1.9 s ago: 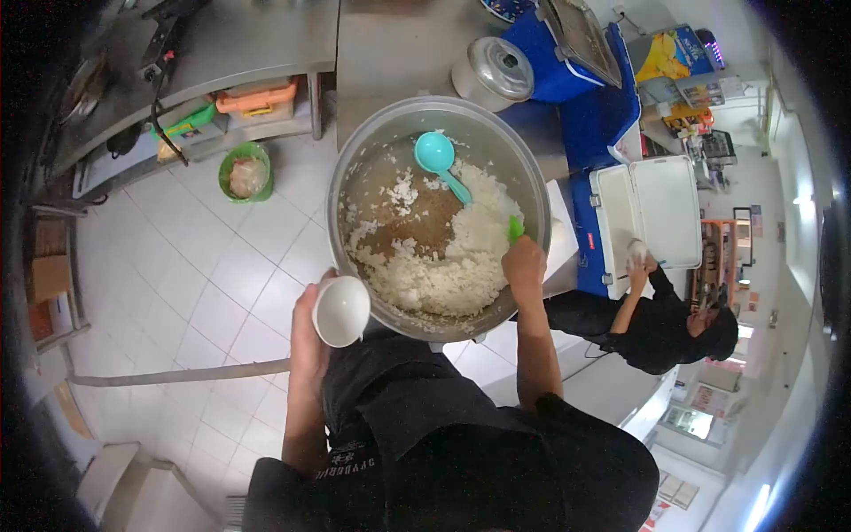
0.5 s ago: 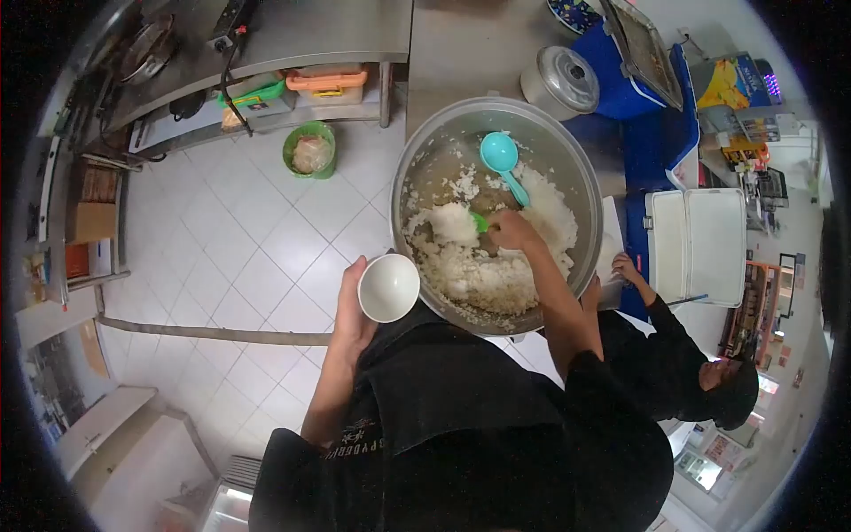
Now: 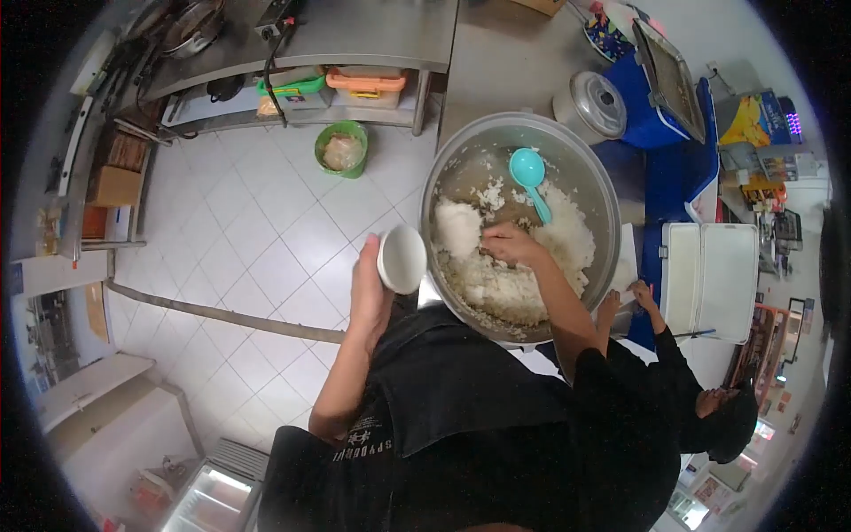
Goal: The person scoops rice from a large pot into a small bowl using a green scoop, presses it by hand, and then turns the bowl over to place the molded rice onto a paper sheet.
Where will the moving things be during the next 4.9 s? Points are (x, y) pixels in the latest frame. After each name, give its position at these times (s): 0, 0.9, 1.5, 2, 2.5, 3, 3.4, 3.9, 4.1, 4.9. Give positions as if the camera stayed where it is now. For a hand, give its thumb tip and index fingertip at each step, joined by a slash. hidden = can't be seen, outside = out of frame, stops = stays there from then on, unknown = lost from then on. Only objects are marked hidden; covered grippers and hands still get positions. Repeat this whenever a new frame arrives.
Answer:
small white bowl: (402, 259) (501, 219) (509, 222) (508, 221) (506, 230) (500, 207) (500, 200) (497, 193) (499, 199) (515, 207)
green rice scoop: (473, 235) (527, 223) (529, 230) (531, 216) (566, 209) (530, 260) (557, 247) (521, 241) (538, 230) (587, 257)
left hand: (371, 231)/(403, 235) (502, 188)/(506, 190) (503, 193)/(520, 199) (503, 193)/(518, 200) (511, 196)/(525, 211) (496, 177)/(522, 188) (497, 169)/(523, 180) (480, 169)/(502, 164) (478, 175)/(500, 170) (502, 187)/(525, 180)
right hand: (484, 239)/(484, 244) (536, 242)/(534, 235) (525, 252)/(521, 243) (537, 240)/(531, 237) (580, 240)/(577, 220) (557, 267)/(548, 257) (559, 274)/(556, 258) (535, 257)/(527, 246) (536, 251)/(538, 257) (589, 290)/(603, 282)

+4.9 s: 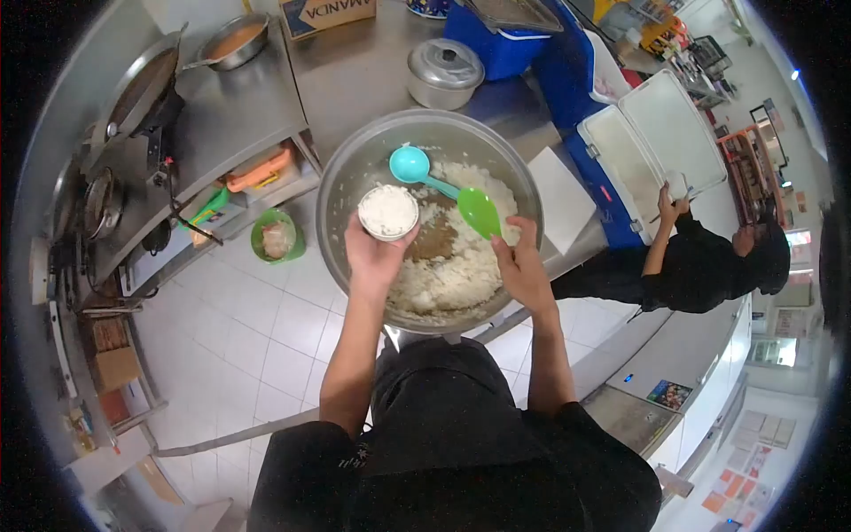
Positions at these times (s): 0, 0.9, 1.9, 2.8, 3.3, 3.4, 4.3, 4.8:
small white bowl: (388, 213) (577, 192) (439, 218) (316, 220) (301, 344) (304, 340) (327, 315) (325, 320)
green rice scoop: (479, 213) (623, 284) (497, 177) (459, 224) (405, 200) (385, 248) (437, 290) (430, 290)
left hand: (366, 205)/(383, 185) (581, 180)/(576, 175) (405, 206)/(433, 190) (279, 214)/(306, 192) (277, 346)/(292, 326) (279, 338)/(295, 321) (303, 307)/(322, 296) (298, 312)/(321, 298)
right hand: (497, 241)/(512, 224) (621, 300)/(628, 296) (474, 220)/(515, 195) (477, 233)/(481, 229) (423, 210)/(432, 208) (411, 236)/(420, 233) (439, 278)/(454, 282) (442, 274)/(450, 284)

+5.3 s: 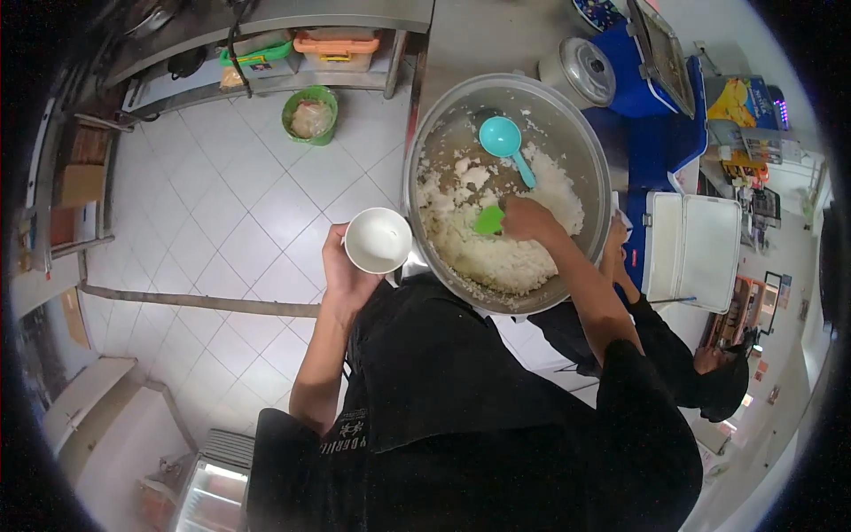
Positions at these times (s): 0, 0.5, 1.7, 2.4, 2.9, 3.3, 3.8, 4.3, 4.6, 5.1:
small white bowl: (378, 241) (402, 245) (383, 247) (379, 243) (378, 248) (383, 249) (388, 257) (391, 255) stops
green rice scoop: (489, 221) (464, 245) (487, 157) (461, 159) (455, 187) (447, 176) (462, 207) (448, 217) (457, 142) (487, 173)
left hand: (351, 221)/(383, 215) (375, 218)/(400, 222) (353, 231)/(383, 223) (350, 225)/(381, 215) (349, 235)/(382, 221) (350, 235)/(384, 222) (355, 243)/(388, 227) (360, 242)/(391, 227) (368, 242)/(399, 228) (368, 238)/(397, 230)
right hand: (497, 217)/(500, 214) (478, 246)/(484, 250) (503, 168)/(504, 164) (477, 163)/(480, 159) (481, 197)/(481, 184) (470, 187)/(460, 167) (485, 223)/(484, 214) (473, 217)/(476, 213) (474, 156)/(471, 154) (507, 187)/(500, 182)

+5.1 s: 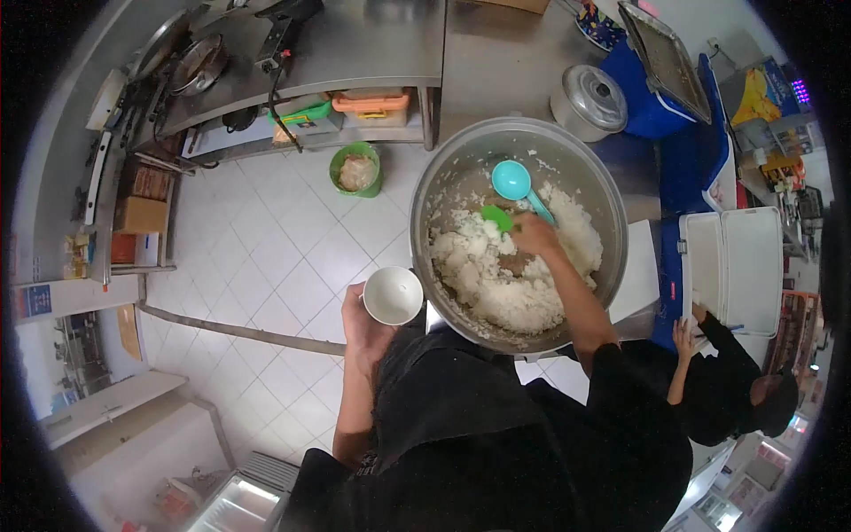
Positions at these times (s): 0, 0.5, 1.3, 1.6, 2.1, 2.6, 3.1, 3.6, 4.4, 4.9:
small white bowl: (392, 295) (392, 292) (499, 227) (490, 211) (424, 205) (484, 225) (482, 205) (495, 223) (592, 276) (646, 275)
green rice scoop: (497, 217) (477, 270) (506, 234) (540, 221) (457, 259) (494, 219) (559, 234) (504, 219) (647, 342) (574, 430)
left hand: (367, 280)/(394, 273) (363, 278)/(390, 269) (492, 198)/(512, 210) (470, 189)/(495, 183) (398, 183)/(425, 175) (469, 201)/(487, 202) (460, 183)/(483, 180) (481, 197)/(503, 198) (579, 249)/(601, 250) (656, 277)/(652, 259)
right hand: (516, 229)/(512, 225) (490, 273)/(487, 275) (512, 260)/(520, 238) (554, 248)/(546, 236) (471, 263)/(470, 262) (506, 260)/(510, 229) (579, 255)/(577, 224) (518, 246)/(509, 225) (640, 362)/(641, 347) (568, 436)/(567, 433)

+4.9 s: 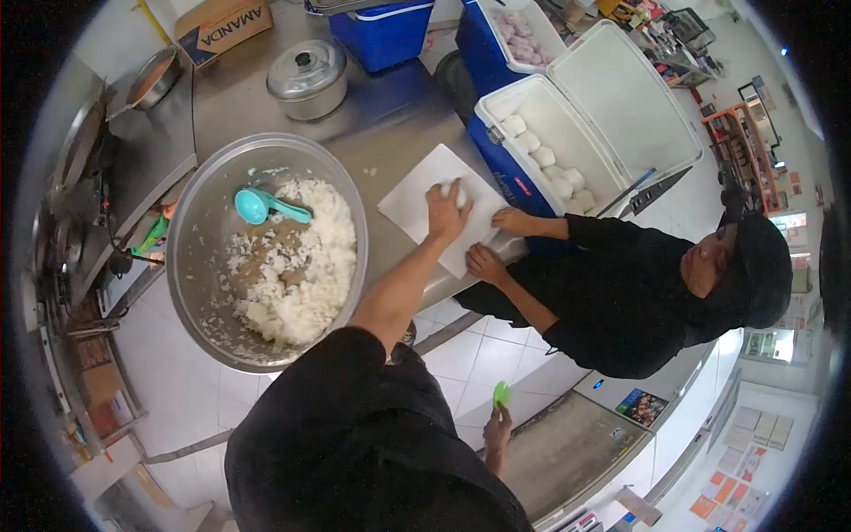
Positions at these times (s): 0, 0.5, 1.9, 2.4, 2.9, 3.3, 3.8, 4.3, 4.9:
small white bowl: (453, 196) (299, 317) (169, 364) (171, 365) (170, 365) (169, 367) (169, 368) (172, 367) (208, 268)
green rice scoop: (501, 395) (440, 310) (273, 286) (277, 287) (207, 294) (222, 300) (228, 257) (251, 309) (199, 261)
left hand: (466, 189)/(450, 174) (276, 307)/(292, 284) (152, 346)/(168, 343) (153, 347)/(170, 343) (151, 352)/(167, 345) (150, 354)/(166, 347) (152, 356)/(165, 348) (154, 354)/(166, 347) (183, 260)/(202, 252)
right hand: (495, 405)/(496, 401) (454, 332)/(463, 310) (281, 294)/(289, 286) (284, 289)/(292, 288) (218, 294)/(219, 282) (231, 306)/(239, 299) (236, 250)/(237, 241) (252, 309)/(255, 309) (210, 285)/(206, 262)

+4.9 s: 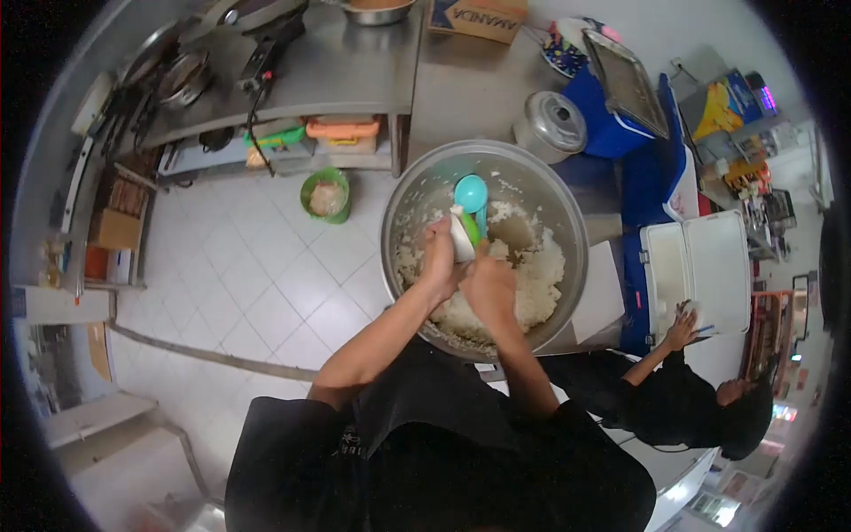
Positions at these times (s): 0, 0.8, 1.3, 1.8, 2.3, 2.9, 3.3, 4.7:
small white bowl: (460, 237) (467, 231) (465, 250) (452, 237) (561, 277) (615, 290) (548, 294) (352, 269)
green rice scoop: (471, 229) (491, 237) (505, 213) (506, 234) (599, 328) (574, 419) (610, 363) (437, 254)
left hand: (445, 213)/(451, 216) (454, 211)/(477, 209) (456, 224)/(475, 225) (435, 215)/(460, 215) (552, 247)/(574, 253) (623, 300)/(627, 281) (554, 281)/(539, 265) (337, 246)/(353, 251)
right hand: (471, 257)/(478, 235) (490, 278)/(492, 245) (518, 239)/(512, 225) (518, 261)/(512, 251) (598, 354)/(606, 344) (572, 430)/(578, 430) (614, 384)/(613, 378) (463, 255)/(462, 252)

